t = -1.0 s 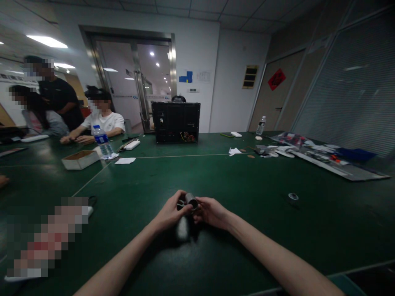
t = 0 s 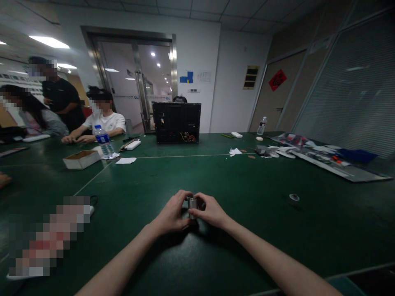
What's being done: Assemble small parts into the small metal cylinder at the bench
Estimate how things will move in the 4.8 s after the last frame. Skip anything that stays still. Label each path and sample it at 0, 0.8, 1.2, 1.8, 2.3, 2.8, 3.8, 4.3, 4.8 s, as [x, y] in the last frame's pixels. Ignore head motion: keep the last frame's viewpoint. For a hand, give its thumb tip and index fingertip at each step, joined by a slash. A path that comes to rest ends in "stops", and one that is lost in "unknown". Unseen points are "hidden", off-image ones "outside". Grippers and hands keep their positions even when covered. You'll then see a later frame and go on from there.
left hand: [192, 220]/[194, 198] [190, 218]/[197, 197] [192, 217]/[195, 200] [192, 206]/[192, 205] [192, 201]/[195, 204] [196, 204]/[194, 205] [188, 198]/[191, 207] [188, 198]/[193, 210] [191, 202]/[194, 206]
right hand: [189, 212]/[191, 203] [190, 215]/[194, 201] [193, 217]/[193, 203] [192, 222]/[190, 193] [194, 219]/[189, 196] [195, 217]/[192, 196] [190, 212]/[189, 200] [191, 209]/[190, 204] [190, 222]/[191, 198]

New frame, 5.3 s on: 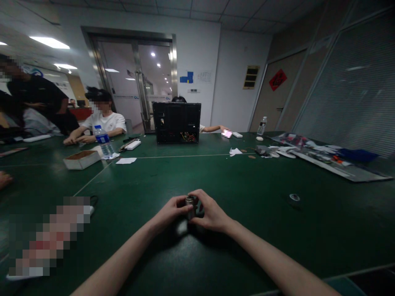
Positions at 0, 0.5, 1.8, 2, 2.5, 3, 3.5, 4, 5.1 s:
larger metal cylinder: [190, 206] [191, 207] [192, 208] [192, 209] [192, 210] [191, 209] [287, 212] [327, 226] [327, 226]
tiny metal part: hidden hidden [194, 199] [197, 199] [200, 211] [200, 212] [200, 213] [200, 213] [186, 212]
left hand: [194, 207]/[197, 202] [191, 201]/[196, 208] [196, 218]/[193, 207] [195, 220]/[192, 207] [193, 223]/[191, 206] [193, 225]/[191, 207] [194, 229]/[190, 209] [194, 230]/[189, 210] [193, 221]/[189, 212]
right hand: [192, 221]/[189, 198] [191, 222]/[189, 197] [196, 198]/[195, 200] [199, 200]/[198, 201] [202, 210]/[199, 211] [190, 218]/[189, 206] [284, 215]/[284, 209] [309, 212]/[329, 198] [186, 213]/[186, 213]

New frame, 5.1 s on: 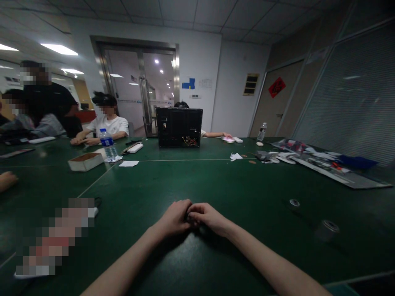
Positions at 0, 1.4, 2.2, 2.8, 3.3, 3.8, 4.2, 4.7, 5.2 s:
smaller metal cylinder: [294, 205] [294, 205] [294, 205] [294, 205] [294, 205] [294, 205] [261, 202] [217, 199] [194, 207]
tiny metal part: [188, 215] [192, 207] [210, 189] hidden hidden hidden hidden hidden hidden
left hand: [195, 224]/[191, 215] [192, 206]/[193, 207] [195, 210]/[198, 201] [198, 217]/[199, 214] [197, 219]/[197, 214] [198, 219]/[197, 215] [197, 220]/[197, 215] [197, 220]/[197, 210] [192, 219]/[193, 212]
right hand: [189, 216]/[188, 216] [194, 204]/[191, 211] [213, 195]/[209, 193] [332, 226]/[332, 222] [332, 226]/[334, 226] [328, 220]/[335, 224] [292, 206]/[287, 198] [222, 205]/[215, 196] [195, 216]/[190, 200]

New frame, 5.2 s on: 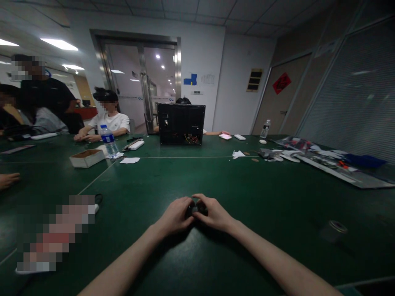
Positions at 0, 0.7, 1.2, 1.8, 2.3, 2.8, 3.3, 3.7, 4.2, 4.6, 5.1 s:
right hand: [196, 215]/[191, 198] [198, 210]/[193, 196] [198, 210]/[192, 200] [196, 208]/[194, 206] [198, 208]/[197, 207] [198, 208]/[198, 208] [196, 210]/[190, 204] stops

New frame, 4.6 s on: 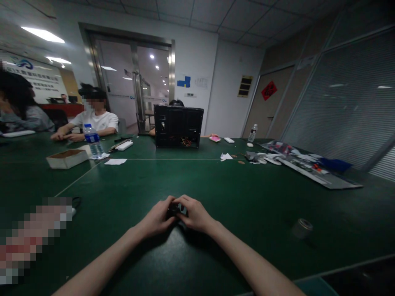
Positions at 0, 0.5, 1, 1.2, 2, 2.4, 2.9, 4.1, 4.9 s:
smaller metal cylinder: [177, 209] [177, 209] [176, 211] [177, 210] [177, 211] [177, 209] [176, 209] [174, 209] [234, 189]
left hand: [175, 218]/[178, 208] [174, 218]/[177, 209] [174, 220]/[177, 212] [175, 220]/[178, 212] [178, 218]/[182, 211] [178, 207]/[177, 206] [180, 213]/[178, 206] [177, 219]/[180, 209] [182, 216]/[180, 202]
right hand: [179, 215]/[172, 205] [180, 215]/[173, 207] [180, 217]/[173, 208] [179, 214]/[173, 208] [181, 207]/[178, 206] [184, 206]/[178, 205] [185, 204]/[178, 202] [186, 215]/[182, 210] [232, 190]/[234, 189]

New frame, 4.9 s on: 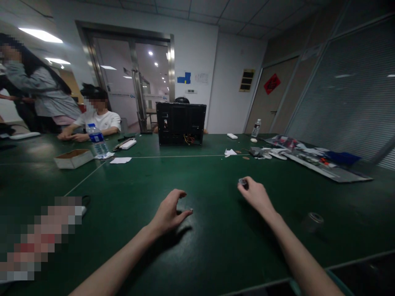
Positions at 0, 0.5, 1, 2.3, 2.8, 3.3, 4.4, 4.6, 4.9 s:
smaller metal cylinder: [243, 183] [280, 198] stops
tiny metal part: [191, 210] [191, 210] [191, 210] [183, 206] [184, 202] [186, 203] [185, 205] stops
left hand: [191, 212]/[188, 198] [190, 213]/[189, 200] [190, 217]/[190, 203] [186, 216]/[185, 208] [186, 207]/[186, 204] [185, 204]/[185, 205] [185, 206]/[184, 207] stops
right hand: [240, 185]/[241, 185] [275, 197]/[281, 199] [272, 196]/[284, 191] [185, 209]/[185, 207] [186, 201]/[186, 198] [185, 201]/[187, 201] [185, 205]/[184, 209] [185, 207]/[184, 210] [184, 207]/[183, 212]

